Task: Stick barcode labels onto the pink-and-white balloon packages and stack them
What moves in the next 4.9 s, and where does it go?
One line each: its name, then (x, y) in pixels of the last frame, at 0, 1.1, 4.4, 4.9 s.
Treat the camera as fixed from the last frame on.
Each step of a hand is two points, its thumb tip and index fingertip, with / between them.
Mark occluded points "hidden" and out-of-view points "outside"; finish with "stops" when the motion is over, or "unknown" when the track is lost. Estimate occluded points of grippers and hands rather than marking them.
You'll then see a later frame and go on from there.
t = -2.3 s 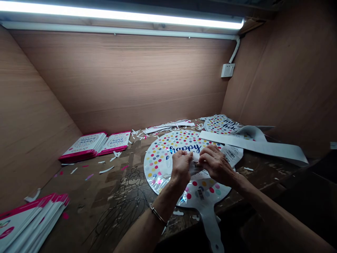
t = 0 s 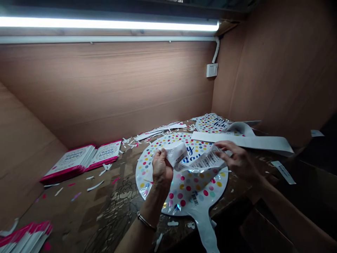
strip of barcode labels: (197, 162) (191, 150) (196, 153) (196, 153)
left hand: (164, 149)/(164, 148) (173, 146)/(172, 150) (98, 167)/(101, 168) unknown
right hand: (217, 151)/(214, 145) (183, 153)/(178, 145) unknown

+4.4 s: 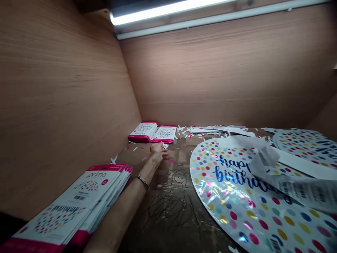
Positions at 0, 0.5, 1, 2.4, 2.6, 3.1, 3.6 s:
bunch of pink-and-white balloon packages: (165, 134) (165, 134) (165, 134) (172, 133) (171, 131) (179, 130) (190, 151)

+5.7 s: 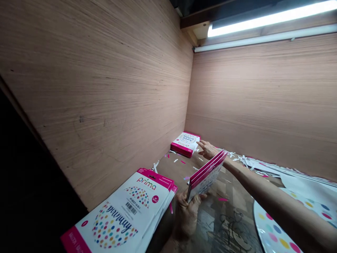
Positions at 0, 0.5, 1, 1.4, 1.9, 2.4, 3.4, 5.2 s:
bunch of pink-and-white balloon packages: (206, 177) (211, 202) (209, 201) (205, 199) (206, 200) outside outside hidden
second bunch of pink-and-white balloon packages: (186, 141) (186, 141) (186, 139) (186, 138) (264, 173) (277, 201) outside hidden
left hand: (202, 192)/(207, 193) (202, 196)/(201, 198) (204, 197)/(203, 196) (202, 193)/(201, 192) (207, 194)/(206, 191) outside outside unknown

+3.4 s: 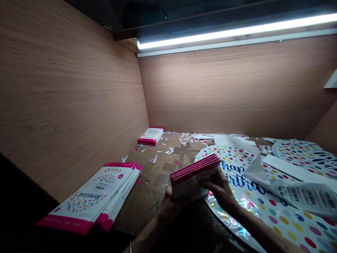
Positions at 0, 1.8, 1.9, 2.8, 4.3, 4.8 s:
bunch of pink-and-white balloon packages: (195, 180) hidden (179, 171) (180, 174) (193, 228) (202, 228)
second bunch of pink-and-white balloon packages: (196, 184) hidden (179, 169) (179, 172) (193, 227) (202, 228)
white paper band: hidden (211, 131) (208, 130) (186, 170) (193, 212) (201, 212)
right hand: (200, 183)/(204, 170) (203, 127)/(204, 128) (199, 126)/(199, 128) (180, 163)/(182, 166) unknown

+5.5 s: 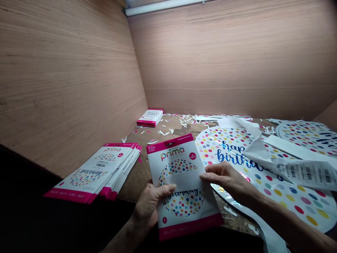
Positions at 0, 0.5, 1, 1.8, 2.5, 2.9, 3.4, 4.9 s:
bunch of pink-and-white balloon packages: (182, 187) (187, 169) (194, 181) (180, 192) (180, 189) stops
second bunch of pink-and-white balloon packages: (182, 187) (187, 169) (194, 181) (180, 192) (180, 189) stops
white paper band: (184, 181) (186, 168) (177, 176) (177, 185) (176, 182) (180, 186) stops
left hand: (176, 186)/(177, 176) (166, 172)/(168, 163) unknown
right hand: (202, 170)/(197, 181) (201, 167)/(197, 163) (204, 177)/(202, 175) (190, 193)/(183, 188) (188, 198)/(179, 192) (189, 198)/(181, 195) (189, 197)/(184, 199) (188, 199)/(178, 194)

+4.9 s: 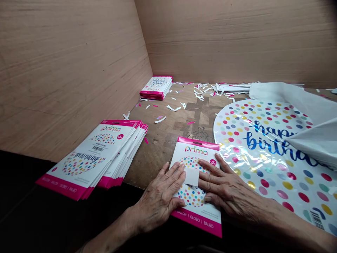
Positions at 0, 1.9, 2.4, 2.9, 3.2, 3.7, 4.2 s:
single barcode label: hidden hidden outside (264, 207) (201, 182) (198, 178) (196, 177)

